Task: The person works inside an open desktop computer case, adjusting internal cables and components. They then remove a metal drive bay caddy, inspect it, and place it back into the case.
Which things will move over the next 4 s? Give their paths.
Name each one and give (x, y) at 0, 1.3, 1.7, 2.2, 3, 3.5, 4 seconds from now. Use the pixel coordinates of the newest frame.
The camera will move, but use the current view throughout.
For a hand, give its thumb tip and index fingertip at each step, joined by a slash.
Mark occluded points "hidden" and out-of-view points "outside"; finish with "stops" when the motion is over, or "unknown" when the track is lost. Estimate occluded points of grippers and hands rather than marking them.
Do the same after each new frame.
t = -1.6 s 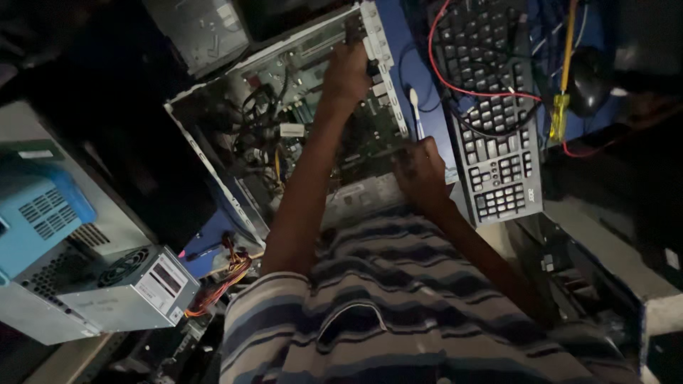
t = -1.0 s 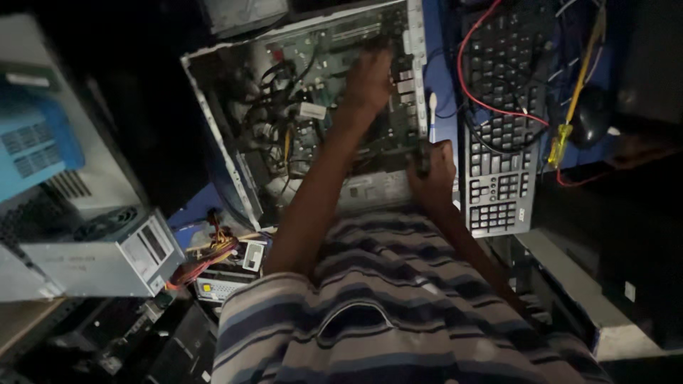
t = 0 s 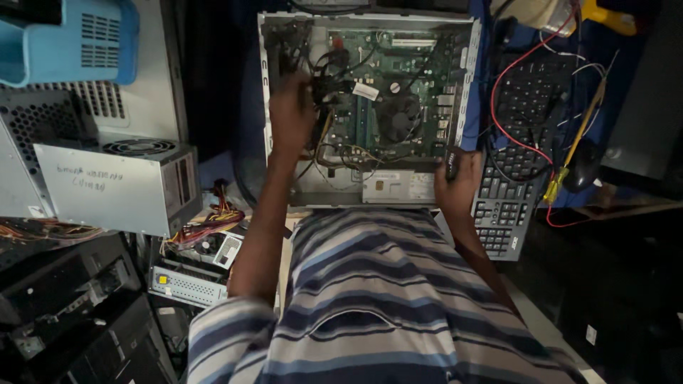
black cable bundle with white tag: (329, 83) (326, 73) (317, 72) (316, 69) (326, 63) (339, 53) (334, 59)
left hand: (304, 90)/(307, 77) (322, 57)/(314, 47) (318, 48)/(309, 43) (319, 41)/(308, 45) (326, 49)/(326, 40) stops

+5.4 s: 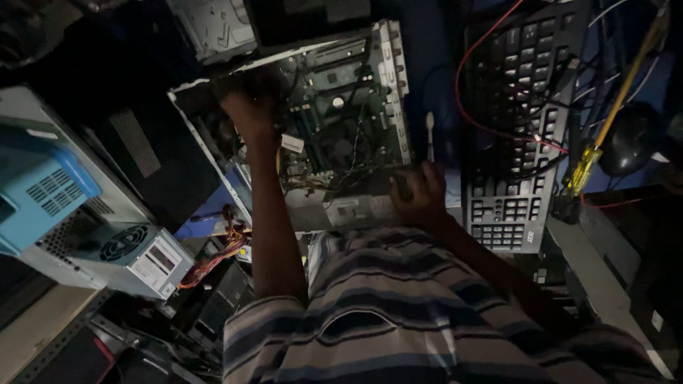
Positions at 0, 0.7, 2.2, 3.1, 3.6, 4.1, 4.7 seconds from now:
left hand: (265, 83)/(260, 84) (264, 83)/(260, 79) (257, 76)/(224, 75) (252, 73)/(234, 71) (245, 76)/(230, 76) (248, 84)/(219, 79) (259, 84)/(239, 88)

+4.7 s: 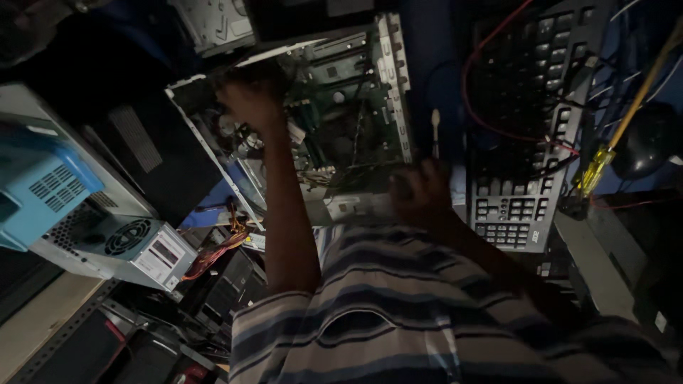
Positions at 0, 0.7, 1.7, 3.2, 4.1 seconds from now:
black cable bundle with white tag: (267, 92) (249, 123) (278, 101) (236, 141) (236, 137)
left hand: (262, 78)/(241, 81) (232, 145)/(221, 133) (277, 139)/(265, 131) (218, 146)/(207, 129) (204, 138)/(196, 130)

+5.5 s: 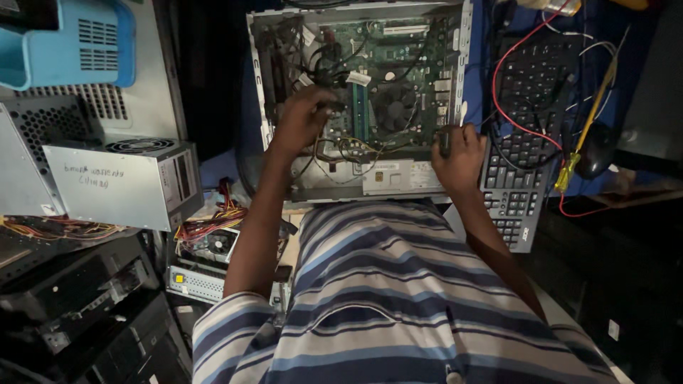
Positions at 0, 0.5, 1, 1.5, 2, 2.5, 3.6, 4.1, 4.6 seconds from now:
black cable bundle with white tag: (324, 75) (323, 76) (322, 75) (314, 76) stops
left hand: (330, 111)/(334, 97) (317, 122)/(324, 107) (325, 114)/(331, 102) (332, 114)/(333, 105) (321, 117)/(325, 109) (321, 117)/(327, 102) (311, 130)/(322, 111) (315, 118)/(322, 102) (316, 118)/(324, 102)

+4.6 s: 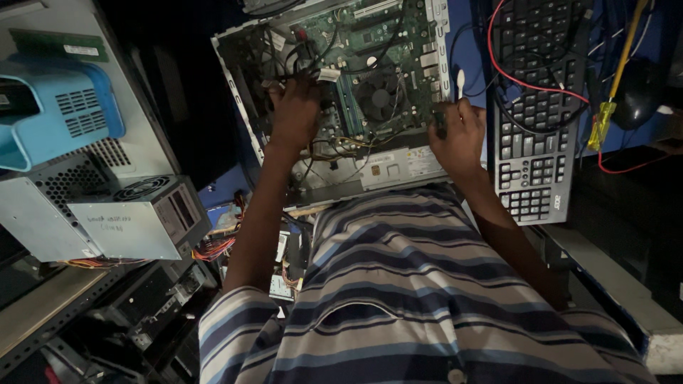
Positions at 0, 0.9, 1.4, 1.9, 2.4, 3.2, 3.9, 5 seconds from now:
left hand: (309, 111)/(314, 93) (308, 103)/(312, 88) (307, 94)/(300, 82) (310, 96)/(303, 82) (320, 86)/(317, 71) (300, 90)/(311, 81) (296, 84)/(302, 70) (302, 83)/(304, 65)

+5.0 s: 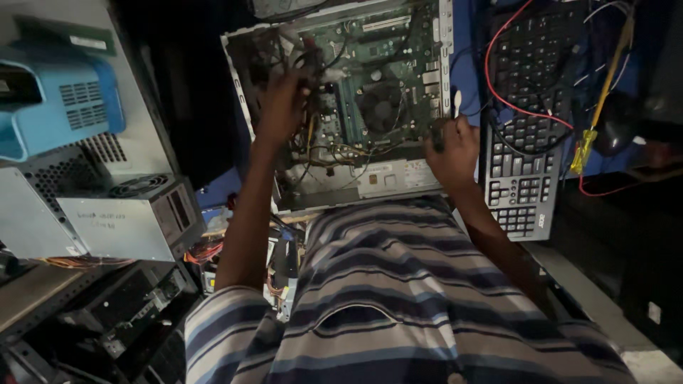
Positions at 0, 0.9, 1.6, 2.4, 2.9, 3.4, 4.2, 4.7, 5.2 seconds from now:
black cable bundle with white tag: (305, 70) (306, 77) (307, 72) (309, 68) (310, 67) (307, 69) (297, 91) (303, 72) (299, 61)
left hand: (304, 91)/(307, 74) (317, 110)/(323, 95) (320, 111)/(324, 100) (325, 110)/(329, 101) (323, 112)/(328, 106) (322, 115)/(328, 105) (289, 132)/(279, 115) (324, 105)/(324, 97) (305, 91)/(305, 65)

